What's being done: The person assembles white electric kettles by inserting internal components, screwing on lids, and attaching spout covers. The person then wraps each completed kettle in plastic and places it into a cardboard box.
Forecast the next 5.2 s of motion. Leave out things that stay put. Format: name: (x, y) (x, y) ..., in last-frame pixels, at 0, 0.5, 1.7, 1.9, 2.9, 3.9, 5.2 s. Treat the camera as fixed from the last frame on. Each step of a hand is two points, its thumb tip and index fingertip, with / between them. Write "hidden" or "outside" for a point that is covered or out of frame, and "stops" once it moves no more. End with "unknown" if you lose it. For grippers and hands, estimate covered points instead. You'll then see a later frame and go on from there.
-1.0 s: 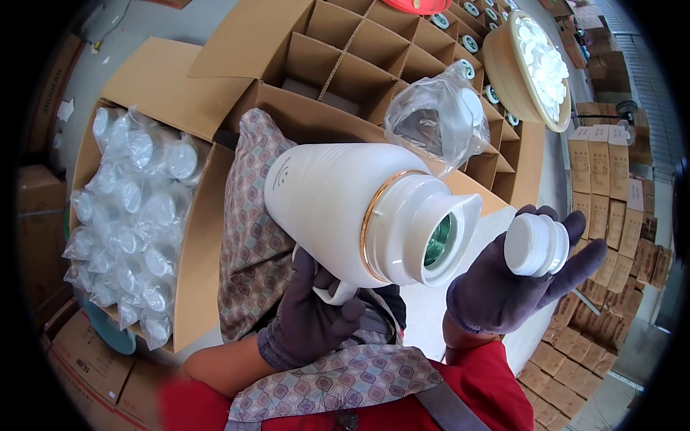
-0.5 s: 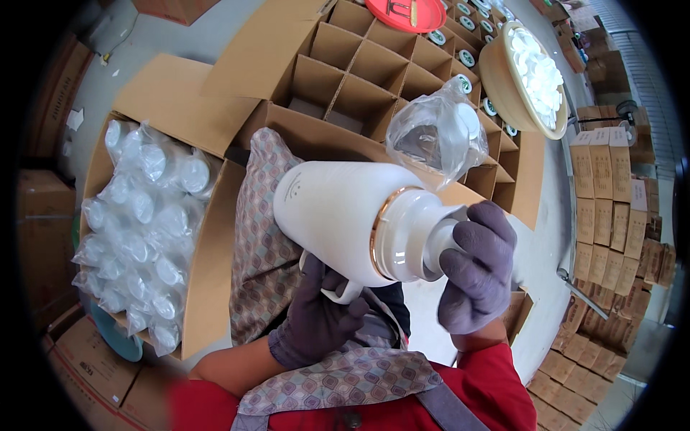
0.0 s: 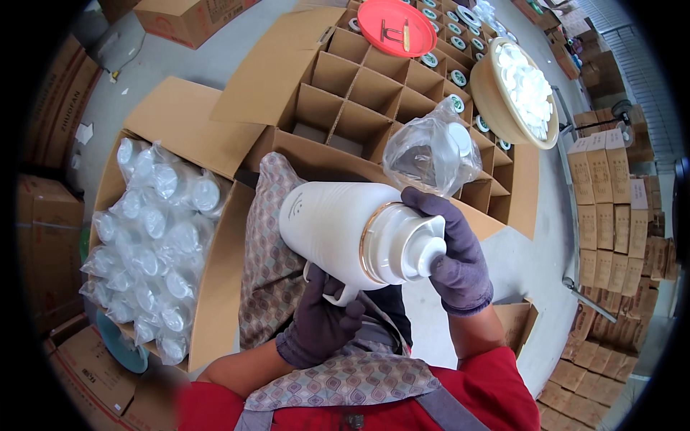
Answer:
white kettle with gold ring: (350, 234) (347, 239) (312, 250) (340, 272) (363, 269) (338, 273) (135, 194)
white screw stopper: (425, 255) (411, 276) hidden hidden hidden hidden hidden
white cup-shaped lid: (454, 142) (454, 142) (413, 199) (391, 199) (354, 202) hidden hidden
clear plastic bag: (429, 153) (429, 153) (429, 153) (429, 153) (358, 150) (328, 251) (135, 192)
left hand: (317, 264)/(334, 271) (342, 302)/(336, 274) (324, 257)/(332, 247) (298, 271)/(314, 256) (298, 216)/(297, 195) (341, 302)/(313, 255) (210, 280)/(180, 260)
right hand: (443, 267)/(419, 198) (435, 281)/(423, 223) (426, 201)/(386, 186) (404, 187)/(368, 183) (409, 243)/(411, 239) (418, 285)/(410, 276) (140, 200)/(145, 186)

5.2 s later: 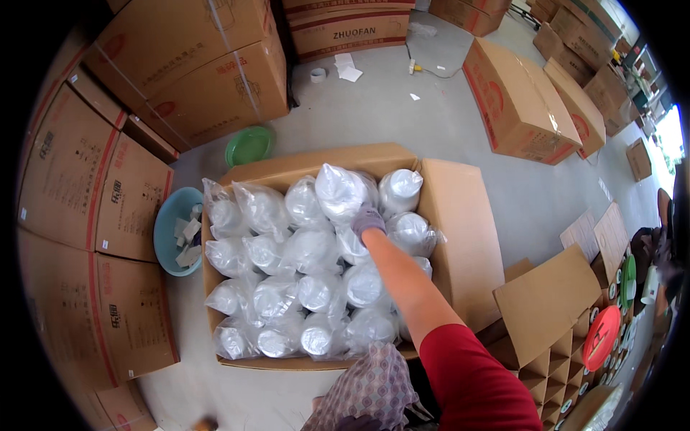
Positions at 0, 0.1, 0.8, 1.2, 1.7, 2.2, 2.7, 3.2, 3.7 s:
white kettle with gold ring: (344, 197) (369, 198) stops
clear plastic bag: (343, 192) (369, 194) stops
white kettle with gold ring: (398, 195) (398, 195) (395, 193) (421, 174) outside outside outside outside outside
clear plastic bag: (400, 190) (400, 190) (398, 187) (440, 160) outside outside hidden hidden hidden
white cup-shaped lid: (404, 183) (404, 183) (406, 180) (469, 132) outside outside outside outside outside
left hand: (391, 418)/(392, 393) (390, 413)/(391, 386) (377, 399)/(370, 365) (376, 405)/(370, 366) outside/(472, 416) (516, 427)/(513, 422) outside/(533, 428) outside outside
right hand: (348, 215)/(360, 209) (348, 215)/(356, 214) (373, 214)/(375, 205) (427, 190)/(430, 184) outside outside outside outside outside

